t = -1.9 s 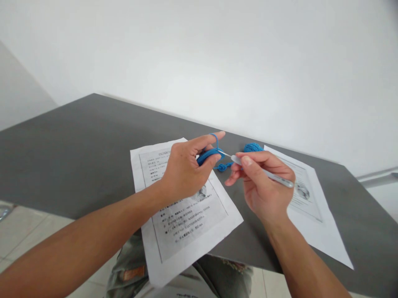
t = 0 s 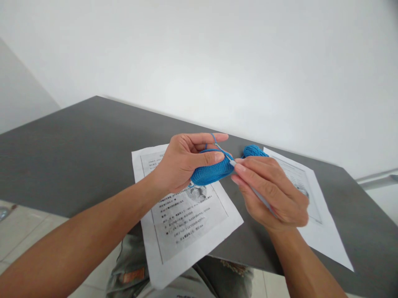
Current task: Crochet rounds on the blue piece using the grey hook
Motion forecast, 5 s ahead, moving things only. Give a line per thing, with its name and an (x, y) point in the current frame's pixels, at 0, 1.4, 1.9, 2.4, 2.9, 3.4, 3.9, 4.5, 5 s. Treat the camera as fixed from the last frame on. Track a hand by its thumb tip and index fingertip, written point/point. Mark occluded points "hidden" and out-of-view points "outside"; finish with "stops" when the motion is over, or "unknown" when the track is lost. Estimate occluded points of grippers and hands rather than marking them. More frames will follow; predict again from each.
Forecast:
grey crochet hook: (246, 180) (246, 173) (246, 174) (242, 181) (255, 179) (258, 184) (263, 182) (268, 177) (250, 166)
blue crocheted piece: (212, 170) (210, 169) (213, 168) (211, 171) (205, 168) (201, 168) (199, 170) (200, 173) (215, 171)
left hand: (231, 157)/(228, 137) (225, 160)/(225, 152) (224, 156)/(226, 148) (233, 156)/(229, 136) (225, 155)/(225, 137) (222, 160)/(223, 147) (220, 163)/(219, 156) (222, 166)/(221, 159) (232, 164)/(228, 154)
right hand: (231, 177)/(234, 166) (228, 166)/(233, 159) (231, 164)/(233, 162) (226, 177)/(233, 167) (234, 177)/(242, 168) (239, 181)/(246, 175) (241, 179)/(246, 174) (255, 175)/(255, 166) (239, 163)/(241, 156)

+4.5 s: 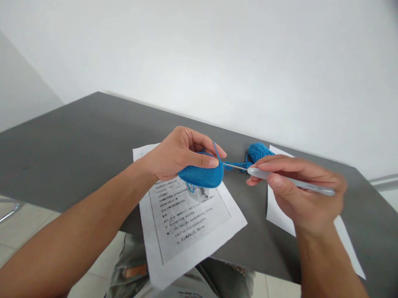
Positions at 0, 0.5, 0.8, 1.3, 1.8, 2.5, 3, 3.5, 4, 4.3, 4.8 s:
grey crochet hook: (279, 179) (258, 166) (258, 166) (261, 169) (269, 173) (269, 177) (250, 181) (260, 173) (255, 177) (262, 174) (271, 171)
blue crocheted piece: (202, 172) (219, 170) (219, 172) (219, 170) (218, 170) (215, 159) (212, 153) (217, 160) (218, 162) (217, 166) (221, 170)
left hand: (226, 165)/(225, 157) (238, 163)/(233, 152) (237, 168)/(233, 161) (237, 165)/(233, 137) (236, 163)/(231, 136) (226, 156)/(226, 132) (221, 149)/(222, 127) (236, 162)/(233, 132) (234, 161)/(230, 131) (236, 159)/(231, 130) (240, 166)/(237, 132)
right hand: (264, 176)/(264, 166) (246, 162)/(248, 154) (248, 161)/(254, 153) (250, 166)/(254, 156) (253, 172)/(257, 162) (245, 175)/(250, 162) (230, 173)/(229, 159) (243, 166)/(250, 160) (235, 171)/(241, 161) (246, 166)/(252, 161) (265, 160)/(258, 159)

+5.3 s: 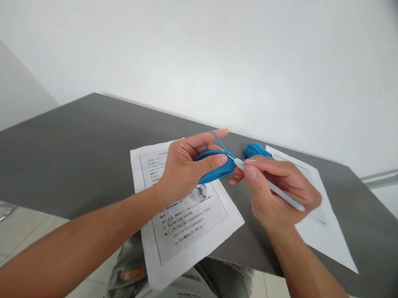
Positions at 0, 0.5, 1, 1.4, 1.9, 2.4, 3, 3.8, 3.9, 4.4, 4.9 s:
grey crochet hook: (262, 180) (242, 190) (240, 190) (238, 190) (249, 187) (255, 190) (253, 169) (246, 178) (246, 178) (249, 179) (240, 184)
blue crocheted piece: (216, 169) (210, 165) (212, 167) (209, 169) (207, 162) (205, 160) (211, 162) (212, 166) (212, 166) (212, 166) (208, 163)
left hand: (234, 163)/(229, 133) (231, 153)/(224, 134) (231, 155)/(227, 132) (232, 153)/(229, 134) (223, 155)/(221, 133) (220, 155)/(223, 147) (225, 155)/(225, 143) (217, 153)/(225, 137) (218, 153)/(227, 137) (223, 154)/(226, 132) (229, 151)/(225, 131)
right hand: (243, 168)/(249, 165) (229, 176)/(226, 163) unknown

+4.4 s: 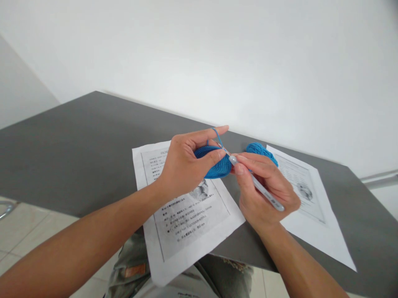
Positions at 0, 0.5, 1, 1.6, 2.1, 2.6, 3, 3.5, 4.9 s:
grey crochet hook: (251, 177) (243, 182) (249, 178) (265, 177) (271, 182) (270, 183) (275, 172) (255, 163) (267, 171)
blue crocheted piece: (215, 164) (211, 161) (208, 162) (205, 161) (203, 164) (202, 165) (205, 167) (217, 166) (217, 162)
left hand: (226, 152)/(228, 130) (232, 149)/(228, 130) (226, 147)/(228, 131) (226, 151)/(227, 140) (224, 158)/(225, 150) (222, 161)/(223, 155) (227, 161)/(225, 156) (233, 164)/(230, 160) (230, 155)/(228, 143)
right hand: (234, 166)/(237, 158) (227, 173)/(229, 159) (232, 176)/(242, 161) (243, 175)/(250, 162) (248, 179)/(254, 167) (246, 181)/(249, 169) (266, 170)/(262, 161) (245, 158)/(245, 153) (255, 167)/(255, 159)

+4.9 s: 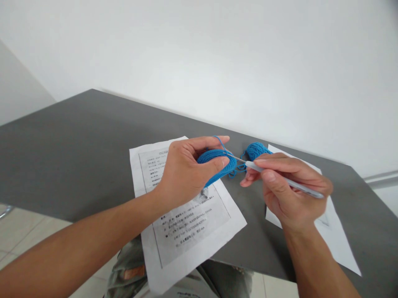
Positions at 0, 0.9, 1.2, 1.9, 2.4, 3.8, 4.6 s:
grey crochet hook: (274, 176) (268, 184) (253, 186) (271, 182) (269, 172) (269, 186) (254, 184)
blue crocheted piece: (218, 166) (210, 154) (210, 152) (213, 164) (223, 179) (217, 173) (217, 164)
left hand: (233, 158)/(230, 144) (223, 150)/(227, 141) (222, 148)/(223, 134) (226, 152)/(226, 136) (240, 168)/(238, 151) (227, 160)/(228, 142) (226, 160)/(238, 148)
right hand: (260, 171)/(261, 163) (246, 174)/(254, 162) (232, 178)/(237, 161) (251, 171)/(257, 165) (263, 167)/(259, 162) (244, 179)/(246, 169) (232, 171)/(233, 162)

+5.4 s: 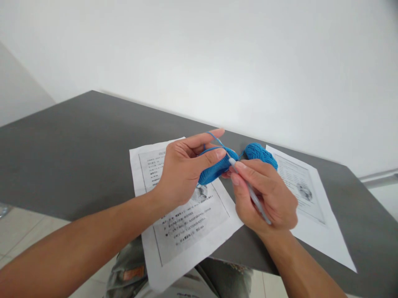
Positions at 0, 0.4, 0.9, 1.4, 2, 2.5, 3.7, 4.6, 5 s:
grey crochet hook: (247, 186) (247, 185) (249, 186) (265, 186) (255, 173) (244, 184) (265, 175) (273, 179) (268, 183)
blue crocheted piece: (217, 166) (216, 168) (210, 163) (208, 157) (216, 168) (213, 166) (206, 169) (203, 170) (201, 171)
left hand: (235, 153)/(225, 132) (237, 155)/(229, 134) (227, 152)/(224, 140) (217, 153)/(223, 150) (229, 159)/(230, 143) (227, 156)/(226, 140) (226, 158)/(226, 149) (222, 164)/(223, 159) (220, 165)/(218, 161)
right hand: (228, 178)/(233, 163) (227, 182)/(239, 168) (236, 181)/(230, 171) (243, 181)/(241, 174) (240, 162)/(239, 160) (229, 170)/(228, 164) (245, 173)/(253, 164) (248, 178)/(256, 167) (247, 183)/(248, 174)

